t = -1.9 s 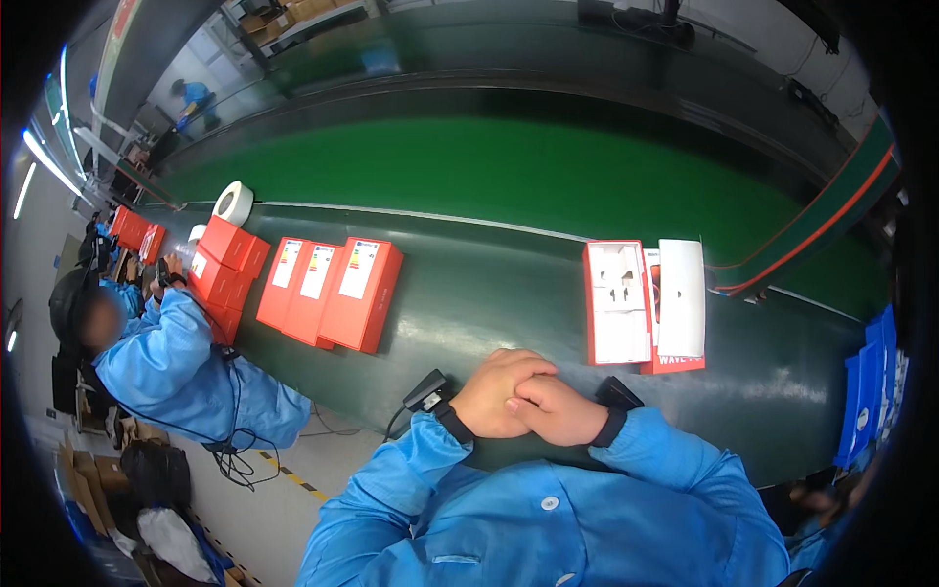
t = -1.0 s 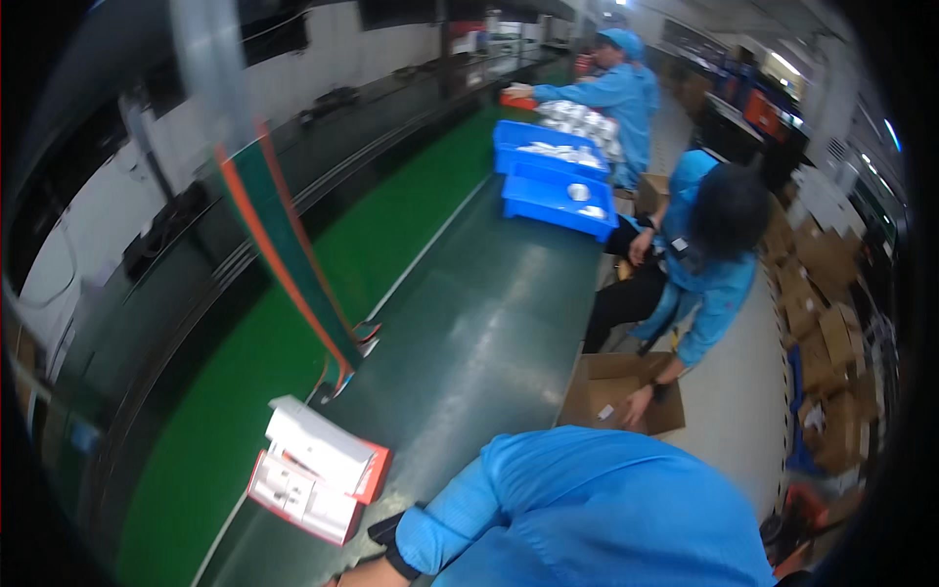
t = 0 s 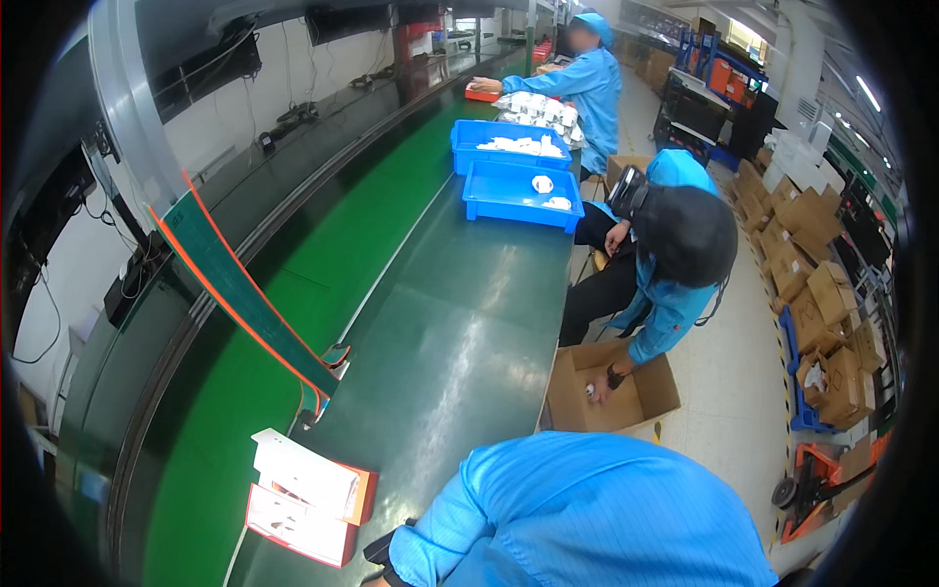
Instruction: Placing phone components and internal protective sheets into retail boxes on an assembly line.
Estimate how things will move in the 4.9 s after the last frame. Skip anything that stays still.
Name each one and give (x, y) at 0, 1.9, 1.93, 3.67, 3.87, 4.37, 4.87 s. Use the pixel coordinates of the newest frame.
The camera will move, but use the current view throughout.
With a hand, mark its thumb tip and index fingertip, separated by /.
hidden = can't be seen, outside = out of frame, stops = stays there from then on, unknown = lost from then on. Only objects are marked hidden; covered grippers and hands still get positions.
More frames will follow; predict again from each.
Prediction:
right hand: outside outside outside outside/(311, 575) outside outside/(348, 577) outside

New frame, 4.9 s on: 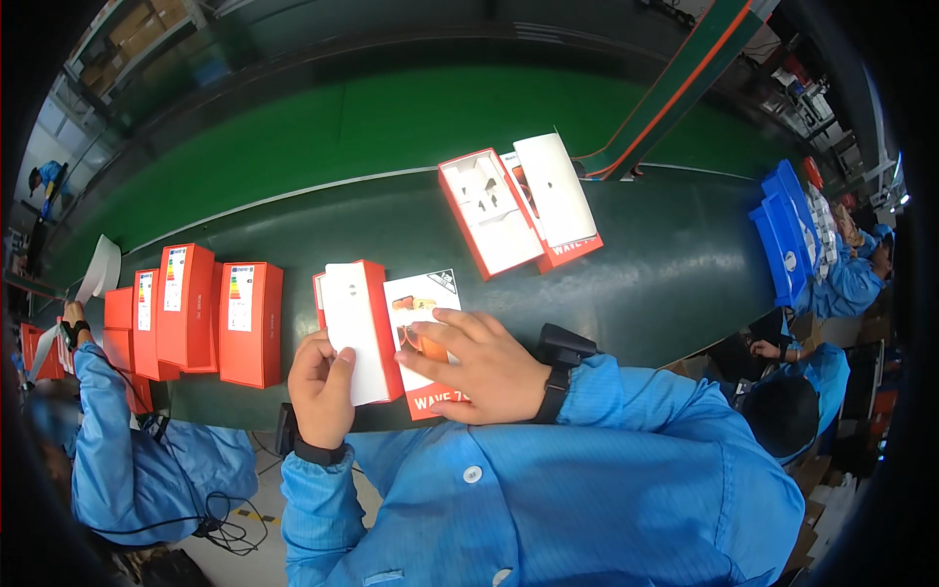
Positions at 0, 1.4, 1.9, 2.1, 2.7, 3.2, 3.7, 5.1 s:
orange phone box lid: (430, 340) (461, 286) (461, 286) (461, 286) (461, 286) (431, 329) (422, 265) (403, 216)
orange box base with white tray: (364, 338) (391, 312) (391, 312) (391, 312) (391, 312) (365, 290) (353, 231) (364, 241)
white cardboard insert sleeve: (352, 330) (416, 350) (418, 325) (384, 335) (439, 293) (419, 266) (412, 209) (433, 215)
orange phone box lid: (251, 323) (251, 323) (251, 323) (251, 323) (251, 323) (251, 323) (251, 323) (355, 375)
left hand: (349, 355)/(347, 358) (402, 401)/(416, 367) (364, 367)/(379, 348) (372, 363)/(407, 367) (410, 394)/(402, 348) (404, 348)/(406, 311) (395, 283)/(397, 248) (356, 423)/(298, 354)
right hand: (438, 412)/(407, 354) (424, 400)/(399, 355) (449, 356)/(434, 317) (435, 375)/(414, 329) (450, 333)/(462, 316) (449, 339)/(452, 286) (569, 292)/(585, 262) (442, 452)/(419, 330)

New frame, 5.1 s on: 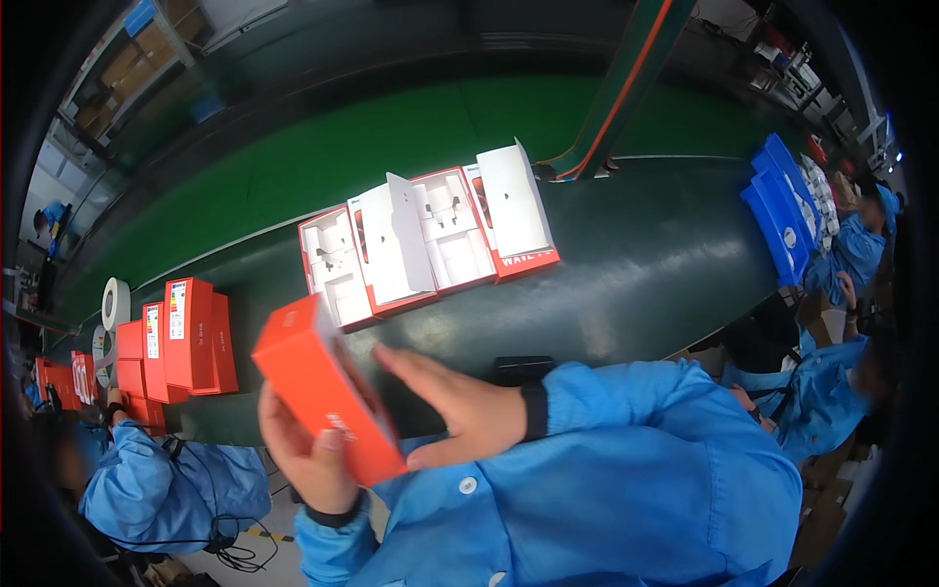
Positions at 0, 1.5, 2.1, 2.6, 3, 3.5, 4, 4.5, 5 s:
orange phone box lid: (329, 389) (498, 324) (547, 346) stops
orange box base with white tray: hidden (441, 399) (472, 375) (525, 380) (526, 373) (534, 371) (544, 363) (536, 365) (537, 369)
white cardboard insert sleeve: hidden (398, 362) (438, 364) (485, 364) (634, 318) (599, 322) (599, 318) (640, 321) (597, 338)
left hand: (324, 430)/(279, 372) (367, 436)/(362, 361) (365, 372)/(409, 333) (408, 374)/(452, 342) (402, 360)/(440, 335) (407, 364)/(442, 340) (427, 359)/(460, 344) (444, 372)/(437, 347) (454, 383)/(442, 345)
right hand: (413, 460)/(385, 345) (525, 407)/(533, 282) (547, 404)/(583, 333) (516, 408)/(509, 352) (617, 355)/(607, 310) (591, 357)/(575, 322) (566, 376)/(569, 337) (630, 338)/(624, 320) (566, 389)/(568, 376)

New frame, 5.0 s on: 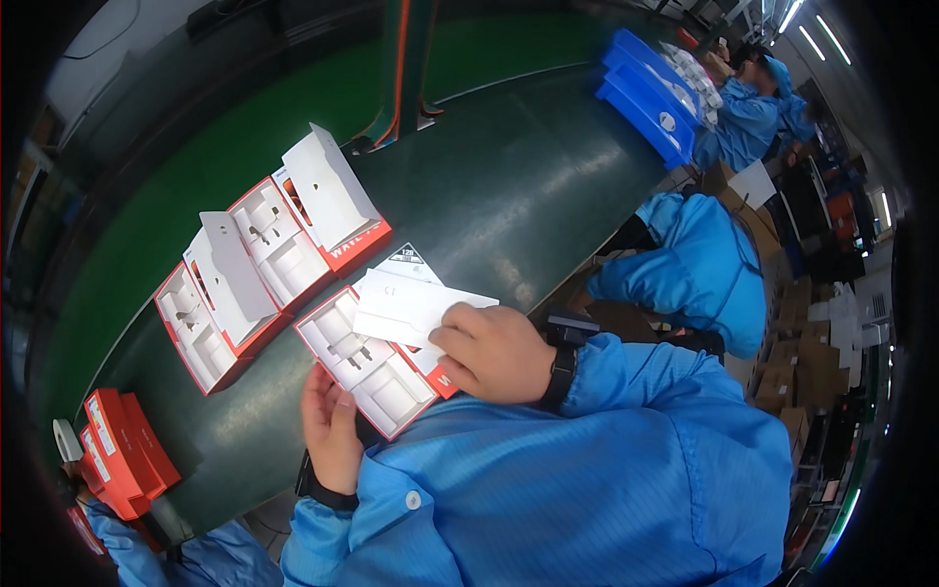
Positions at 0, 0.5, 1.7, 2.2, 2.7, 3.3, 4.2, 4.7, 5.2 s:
orange box base with white tray: (367, 367) (364, 363) (278, 371) stops
white cardboard insert sleeve: (418, 310) (402, 304) (357, 323) stops
orange phone box lid: (111, 446) (111, 446) (111, 446) (122, 428) (225, 451) (250, 471) (226, 470) (261, 449) (275, 431)
orange box base with white tray: hidden hidden hidden hidden hidden hidden (232, 504) (249, 497) (269, 455)
white cardboard insert sleeve: hidden hidden hidden hidden hidden hidden (255, 462) (266, 481) (281, 442)
left hand: (344, 394)/(322, 359) (370, 403)/(331, 363) (195, 406)/(165, 385) (143, 434)/(110, 417) (295, 484)/(219, 419) (318, 496)/(265, 422) (256, 531)/(230, 461) (245, 513)/(244, 464) (255, 473)/(245, 448)
right hand: (453, 359)/(448, 346) (451, 330)/(455, 297) (475, 267)/(464, 239) (427, 277)/(412, 266) (328, 488)/(235, 369) (322, 495)/(256, 358) (302, 475)/(245, 352) (290, 460)/(268, 355) (346, 467)/(297, 422)

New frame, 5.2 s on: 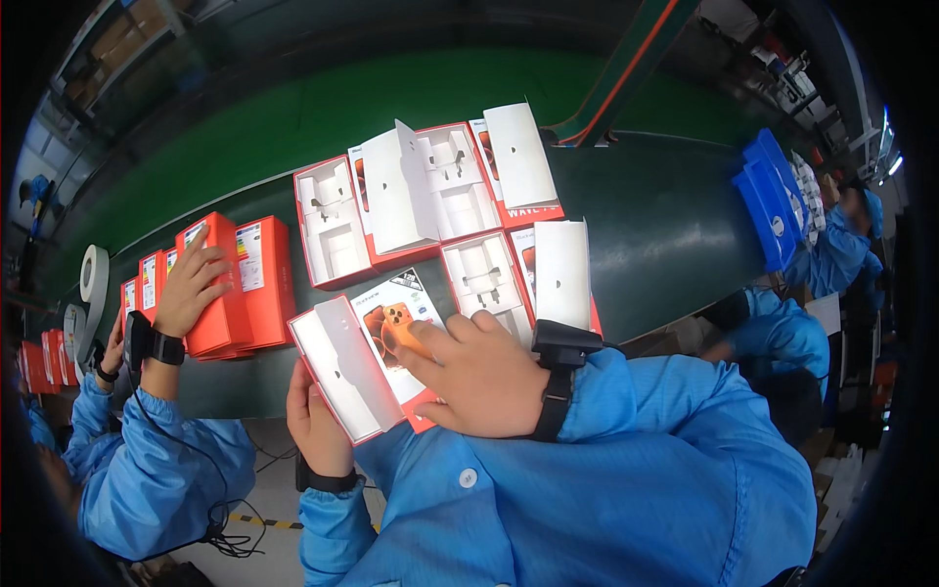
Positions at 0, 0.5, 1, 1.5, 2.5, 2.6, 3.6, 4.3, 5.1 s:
orange phone box lid: (406, 340) (418, 332) (419, 316) (415, 383) stops
orange box base with white tray: (343, 370) (354, 360) (365, 357) (359, 357) stops
white cardboard insert sleeve: (352, 364) (362, 356) (357, 355) (357, 356) (410, 406) (407, 405) (410, 388) (409, 332) (427, 318)
left hand: (311, 382)/(308, 355) (350, 378)/(329, 354) (350, 370)/(351, 369) (346, 368)/(344, 360) (360, 426)/(383, 420) (366, 423)/(380, 422) (346, 396)/(397, 381) (382, 333)/(383, 329) (309, 337)/(307, 340)
right hand: (428, 409)/(405, 346) (435, 400)/(420, 336) (441, 386)/(424, 321) (427, 415)/(404, 369) (409, 362)/(408, 345) (407, 357)/(407, 341) (446, 340)/(444, 334) (600, 244)/(598, 232) (591, 221)/(592, 220)

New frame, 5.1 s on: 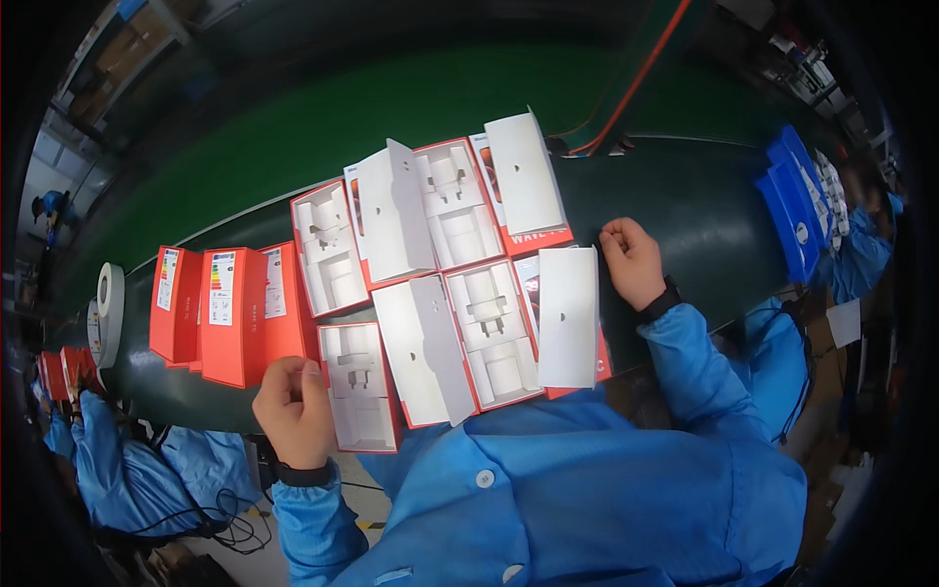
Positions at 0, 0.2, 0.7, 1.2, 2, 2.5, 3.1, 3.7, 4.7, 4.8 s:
orange box base with white tray: (358, 386) (358, 386) (358, 386) (358, 386) (357, 382) (366, 357) (358, 339) (351, 344) (365, 361) (364, 364)
left hand: (308, 367)/(308, 368) (278, 378)/(275, 375) (309, 327)/(302, 300) (317, 309)/(299, 282) (348, 404)/(320, 348) (346, 386)/(317, 320) (310, 336)/(292, 293) (300, 327)/(286, 295) (298, 331)/(313, 278) (289, 339)/(309, 280)
right hand: (603, 236)/(604, 234) (590, 246)/(594, 239) (592, 244)/(598, 238) (585, 243)/(597, 236) (589, 238)/(599, 235) (590, 239)/(595, 236) (570, 239)/(578, 237) (565, 244)/(572, 241) (582, 226)/(588, 216) (584, 224)/(590, 212)

